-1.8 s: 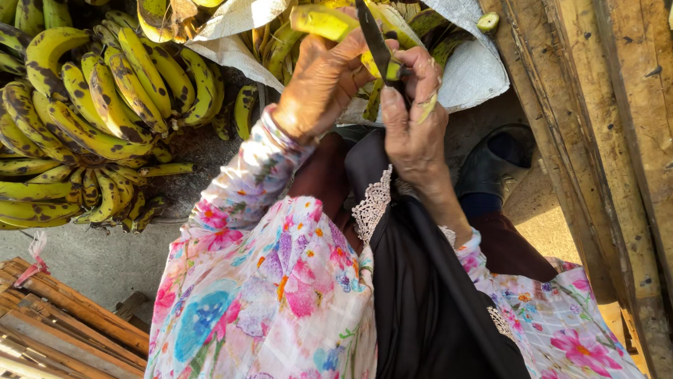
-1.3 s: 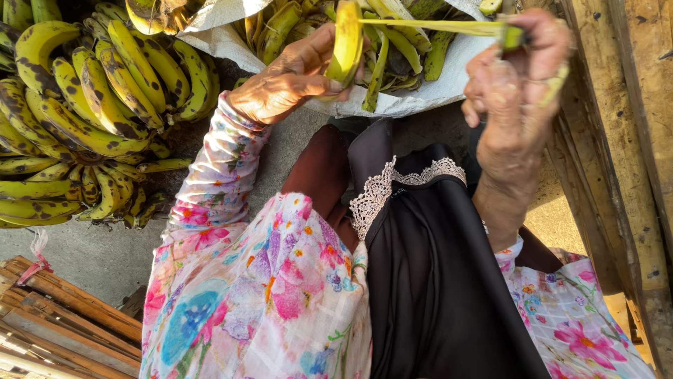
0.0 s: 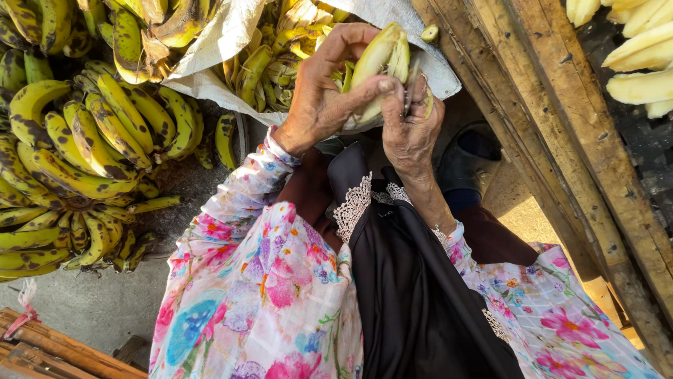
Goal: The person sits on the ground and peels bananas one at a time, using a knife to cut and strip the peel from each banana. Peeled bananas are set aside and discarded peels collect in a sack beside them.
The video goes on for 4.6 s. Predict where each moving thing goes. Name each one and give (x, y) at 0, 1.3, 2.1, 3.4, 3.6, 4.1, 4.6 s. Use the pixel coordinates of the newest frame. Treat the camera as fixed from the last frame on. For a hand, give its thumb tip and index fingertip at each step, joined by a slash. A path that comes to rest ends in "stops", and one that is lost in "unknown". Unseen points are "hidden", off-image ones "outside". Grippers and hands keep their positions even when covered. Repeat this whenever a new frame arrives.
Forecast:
knife with dark handle: (410, 89) hidden (508, 90) (344, 91) (337, 82) (337, 71) (337, 54)
yellow-green banana: (376, 68) (321, 65) (321, 69) (339, 71) (342, 72) (353, 87) (353, 89)
left hand: (389, 85)/(384, 36) (310, 27)/(328, 14) (285, 14)/(320, 17) unknown
right hand: (389, 88)/(389, 79) (407, 78)/(417, 40) (415, 93)/(414, 93) (366, 112)/(367, 94) (365, 110)/(367, 90) (364, 103)/(373, 75) (365, 93)/(375, 69)

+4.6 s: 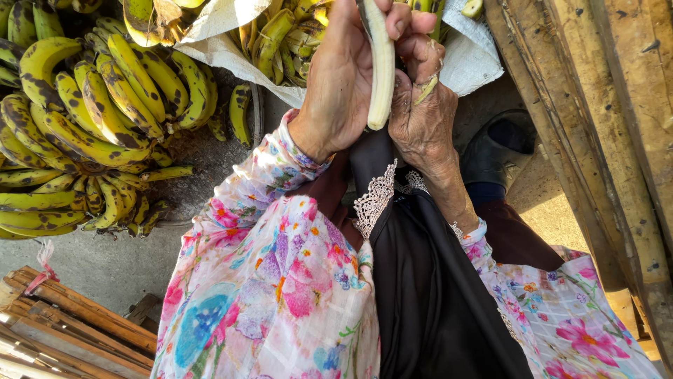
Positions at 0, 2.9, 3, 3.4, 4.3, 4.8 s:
knife with dark handle: (365, 23) (449, 22) (446, 27) (442, 29) (467, 17) (376, 34)
yellow-green banana: hidden hidden hidden hidden (113, 31) outside
bunch of spotted bananas: (160, 86) hidden (139, 92) (168, 101) (181, 81) (181, 81)
right hand: (392, 70)/(407, 42) (449, 63)/(446, 48) (450, 64)/(446, 49) (439, 65)/(439, 50) (467, 47)/(455, 34) (397, 80)/(393, 29)

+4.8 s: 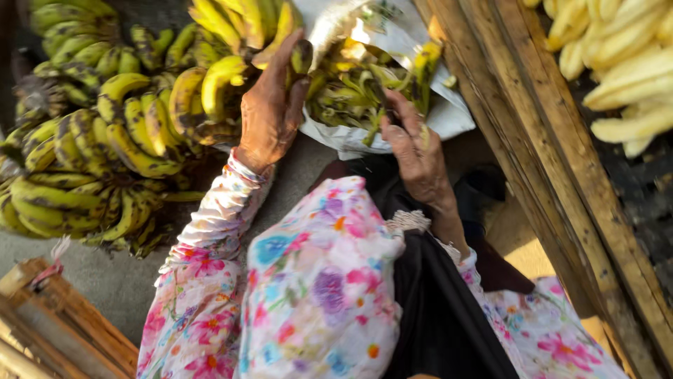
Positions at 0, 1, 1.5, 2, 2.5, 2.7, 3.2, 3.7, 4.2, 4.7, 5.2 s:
knife with dark handle: (381, 97) (383, 90) (411, 103) (405, 109) (413, 136) (415, 142) (457, 118) (380, 118) (367, 125) (357, 121) (360, 111)
yellow-green banana: (300, 58) (369, 104) (323, 77) (357, 89) (380, 109) (380, 112) (368, 120) (354, 89) (360, 96) (371, 106) (377, 123)
left hand: (304, 82)/(290, 36) (364, 116)/(376, 84) (320, 79)/(328, 65) (340, 83)/(347, 68) (382, 118)/(388, 87) (392, 135)/(385, 88) (374, 121)/(377, 89) (308, 49)/(336, 55) (319, 50)/(343, 65) (339, 54)/(357, 68) (359, 70)/(380, 92)
right hand: (395, 130)/(393, 95) (391, 126)/(399, 96) (417, 129)/(415, 111) (379, 130)/(403, 99) (395, 121)/(404, 112) (399, 125)/(411, 115) (423, 119)/(423, 115) (390, 138)/(392, 113) (380, 145)/(382, 125) (377, 147)/(386, 131) (377, 138)/(390, 122)

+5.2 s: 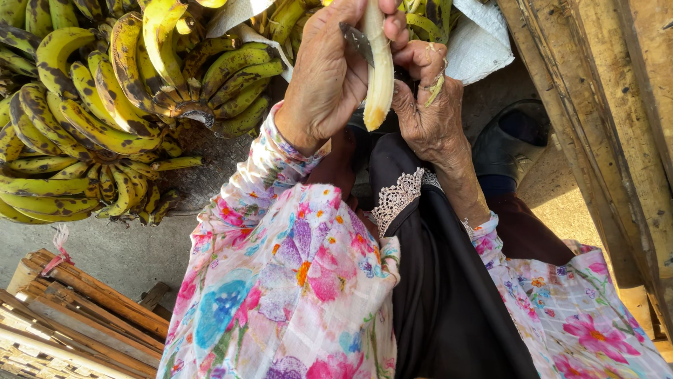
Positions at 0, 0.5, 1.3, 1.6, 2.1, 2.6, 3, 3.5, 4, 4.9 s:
knife with dark handle: (359, 44) (392, 29) (442, 5) (452, 12) (468, 21) (451, 20) (387, 34) (380, 43) (436, 18) (447, 35)
yellow-green banana: (160, 38) (160, 38) hidden hidden hidden (81, 70) (305, 34) (397, 41) (380, 70) (397, 43)
left hand: outside/(380, 19) (345, 4)/(385, 21) unknown
right hand: (382, 80)/(400, 55) (378, 64)/(405, 37) (438, 32)/(464, 1) (468, 19)/outside (486, 20)/(446, 22) (447, 52)/(422, 48) (409, 81)/(406, 26) (404, 79)/(425, 20) (449, 57)/(431, 35) (416, 54)/(410, 35)

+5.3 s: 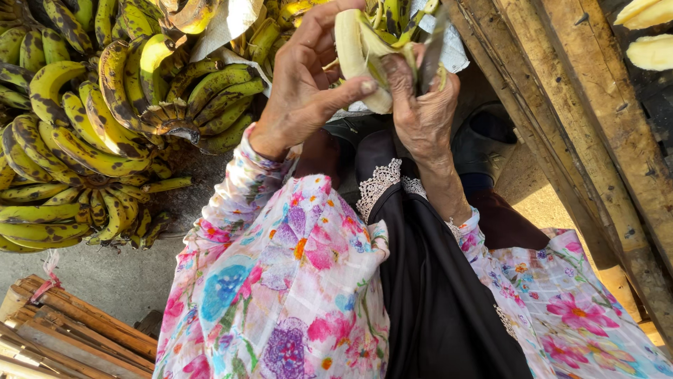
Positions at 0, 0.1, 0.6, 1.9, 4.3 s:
knife with dark handle: (431, 55) (445, 47) (501, 41) (336, 52) (500, 253)
yellow-green banana: (357, 61) (355, 63) (315, 46) (352, 61) hidden
left hand: (374, 91)/(356, 25) (370, 93)/(354, 25) (317, 45)/outside outside/(339, 21) unknown
right hand: (390, 65)/(394, 56) (394, 61)/(399, 57) (439, 35)/(434, 29) (371, 81)/(380, 58) (480, 267)/(490, 256)

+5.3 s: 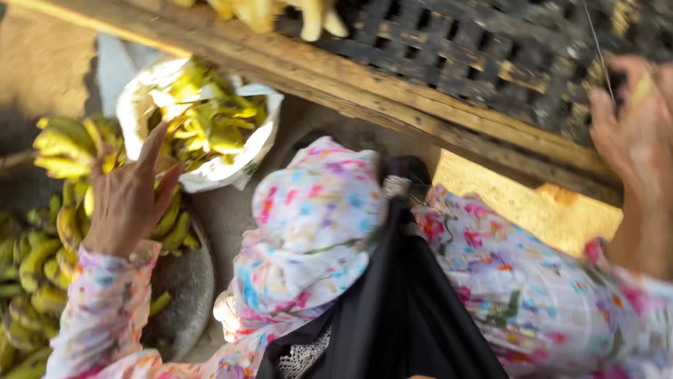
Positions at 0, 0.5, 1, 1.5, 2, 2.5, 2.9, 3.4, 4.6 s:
knife with dark handle: (602, 58) (549, 57) (502, 55) (455, 54) (448, 71) (441, 87) (431, 88) (409, 99) (219, 164)
yellow-green banana: hidden hidden hidden hidden hidden hidden (127, 289) (92, 327) (243, 156)
bunch of spotted bananas: (163, 216) (163, 216) (163, 216) (141, 221) (149, 234) stops

